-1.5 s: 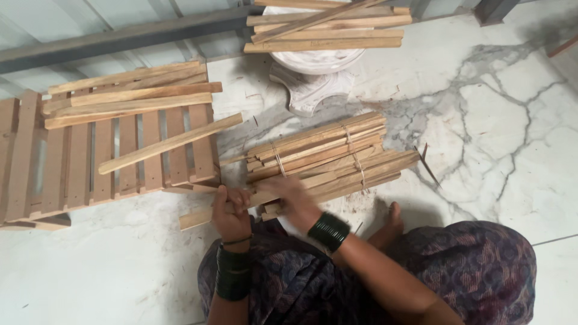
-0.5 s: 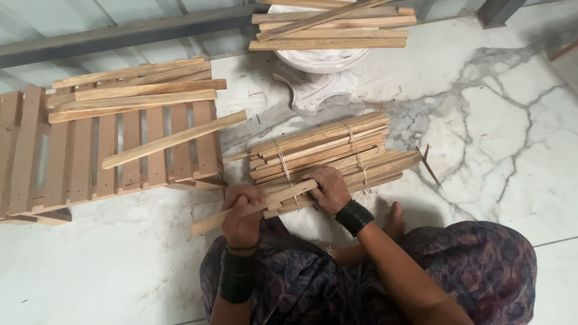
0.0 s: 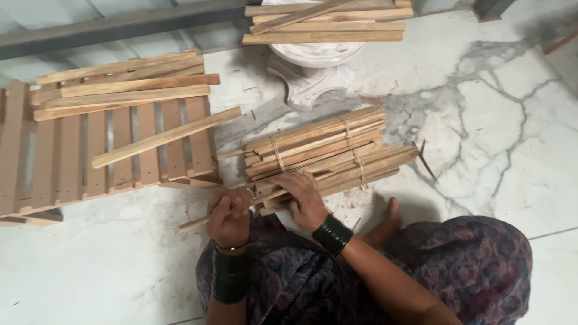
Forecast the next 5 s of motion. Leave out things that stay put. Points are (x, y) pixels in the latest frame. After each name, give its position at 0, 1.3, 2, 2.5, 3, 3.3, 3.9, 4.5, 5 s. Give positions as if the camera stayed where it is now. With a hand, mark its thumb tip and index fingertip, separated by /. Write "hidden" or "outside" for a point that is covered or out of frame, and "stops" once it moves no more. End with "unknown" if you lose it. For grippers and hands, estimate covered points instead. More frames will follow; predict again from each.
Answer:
light wooden slat: (244, 204) (243, 204) (342, 117) (353, 122) (357, 125) (345, 112) (346, 128) (356, 138) (358, 155)
small dark maroon sandpaper piece: hidden hidden (288, 181) (297, 183) (300, 183) (301, 184) (303, 173) (312, 174) (362, 131)
left hand: (223, 199)/(236, 204) (226, 200)/(235, 205) (290, 193)/(284, 171) (296, 198)/(287, 182) (302, 199)/(290, 166) (298, 192)/(287, 166) (299, 192)/(305, 176) (305, 190)/(304, 185) (305, 195)/(310, 215)
right hand: (300, 203)/(277, 182) (294, 196)/(276, 180) (295, 180)/(287, 175) (307, 177)/(296, 173) (308, 183)/(303, 165) (310, 205)/(303, 158) (317, 174)/(303, 172) (319, 172)/(312, 164) (388, 116)/(378, 116)

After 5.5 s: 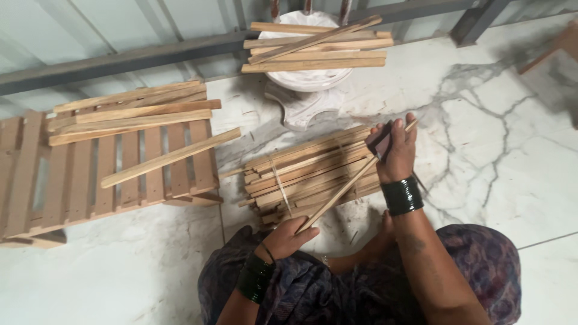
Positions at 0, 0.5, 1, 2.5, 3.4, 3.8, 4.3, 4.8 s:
light wooden slat: (356, 178) (350, 186) (339, 197) (364, 182) (368, 165) (378, 168) (375, 157) (398, 180)
small dark maroon sandpaper piece: (380, 142) (362, 162) (367, 183) (387, 159) (343, 180) (400, 145) (366, 157) (469, 145)
left hand: (316, 230)/(310, 234) (316, 234)/(304, 235) (299, 227)/(287, 221) (315, 218)/(305, 219) (322, 211)/(312, 214) (335, 213)/(323, 225) (334, 209)/(323, 222) (345, 213)/(329, 212)
right hand: (400, 125)/(407, 115) (374, 147)/(395, 137) (375, 161)/(396, 152) (404, 137)/(413, 125) (351, 158)/(346, 157) (412, 122)/(415, 109) (374, 134)/(366, 141) (486, 128)/(478, 128)

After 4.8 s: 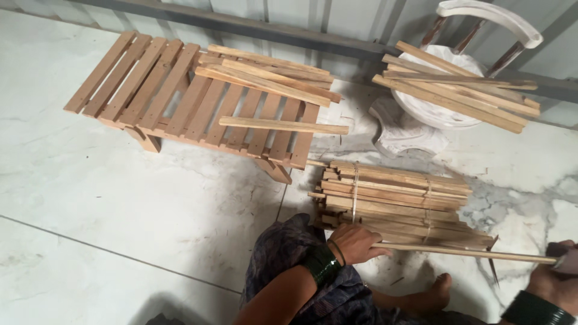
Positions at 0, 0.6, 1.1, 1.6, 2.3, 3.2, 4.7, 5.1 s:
light wooden slat: (465, 254) (391, 150) (429, 87) (294, 75) (264, 97) (259, 98) stops
light wooden slat: (284, 125) (284, 125) (284, 125) (284, 125) (284, 125) (267, 80) (261, 93) (261, 93)
small dark maroon sandpaper piece: (567, 262) (387, 257) (420, 208) (371, 127) hidden hidden hidden hidden
left hand: (389, 256)/(370, 246) (374, 213)/(381, 211) (390, 230)/(385, 207) (391, 254)/(385, 247) (391, 249)/(384, 242) (386, 248)/(380, 240) (311, 208)/(297, 184) (315, 211)/(304, 186)
right hand: outside (381, 250)/(379, 234) (405, 200)/(403, 198) (361, 127)/(364, 120) (332, 121)/(334, 106) (329, 115)/(330, 101) (427, 221)/(430, 209) (425, 225)/(427, 213)

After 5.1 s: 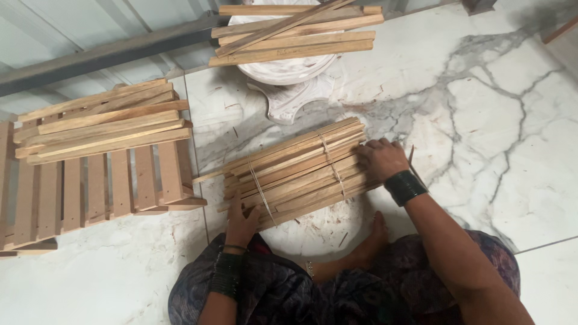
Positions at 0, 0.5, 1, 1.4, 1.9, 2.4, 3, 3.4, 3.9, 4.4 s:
light wooden slat: (307, 173) (345, 161) (403, 146) (422, 154) (515, 122) (415, 142) (398, 127) (316, 180) (304, 182) (302, 198)
small dark maroon sandpaper piece: hidden hidden hidden hidden outside (495, 189) (464, 180) (383, 214) (270, 261) (313, 260)
left hand: (259, 205)/(239, 188) (266, 206)/(257, 187) (264, 211)/(263, 200) (300, 271)/(313, 254) (407, 238)/(409, 229) (390, 244)/(395, 243) (313, 225)/(322, 229) (323, 220)/(322, 203) (275, 219)/(278, 210) (273, 226)/(280, 213)
right hand: (361, 162)/(359, 150) (399, 154)/(395, 134) (466, 135)/(469, 125) (496, 160)/(505, 153) outside (478, 189)/(490, 180) (441, 179)/(447, 171) (322, 236)/(313, 237) (260, 241)/(255, 228) (297, 241)/(290, 233)

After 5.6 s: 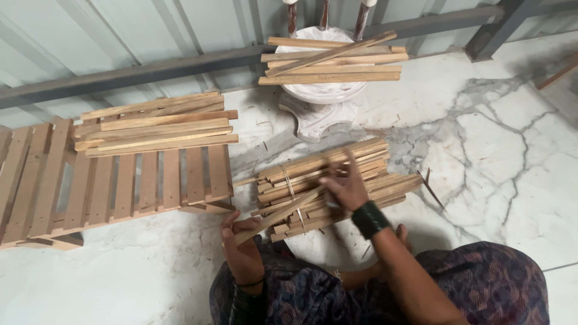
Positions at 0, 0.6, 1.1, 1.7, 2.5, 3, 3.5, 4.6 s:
light wooden slat: (284, 211) (285, 213) (285, 215) (296, 200) (322, 193) (324, 196) (327, 196) (308, 204)
small dark maroon sandpaper piece: (336, 181) (323, 183) (322, 188) (319, 173) (294, 189) (283, 202) hidden (314, 210)
left hand: (223, 233)/(237, 213) (219, 228)/(242, 229) (214, 230)/(233, 235) (247, 193)/(262, 196) (263, 194)/(274, 193) (262, 203)/(272, 196) (265, 206)/(275, 199) (251, 204)/(257, 200)
right hand: (322, 181)/(347, 150) (314, 185)/(313, 169) (318, 185)/(310, 178) (305, 170)/(317, 151) (306, 207)/(307, 203) (290, 228)/(280, 186) (296, 225)/(276, 194) (319, 215)/(313, 187)

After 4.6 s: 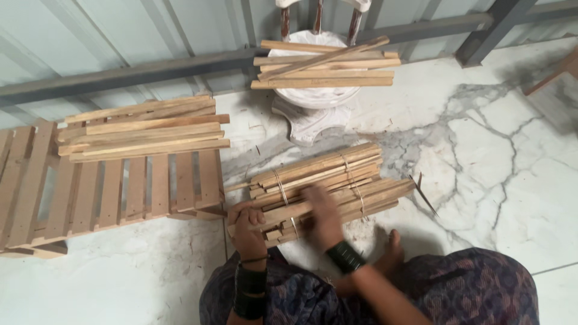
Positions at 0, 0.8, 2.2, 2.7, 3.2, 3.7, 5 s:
light wooden slat: (301, 209) (294, 213) (297, 209) (280, 211) (292, 213) (294, 211) (297, 211)
small dark maroon sandpaper piece: (307, 215) hidden (324, 210) (282, 201) (268, 216) hidden hidden
left hand: (243, 210)/(249, 205) (226, 219)/(230, 213) (245, 211)/(250, 201) (215, 213)/(231, 214) (221, 213)/(231, 222) (226, 209)/(234, 223) (220, 208)/(230, 224)
right hand: (313, 220)/(306, 191) (276, 245)/(255, 220) (324, 211)/(316, 186) (288, 231)/(279, 205) (281, 244)/(267, 214) (326, 221)/(320, 190) (312, 222)/(308, 194)

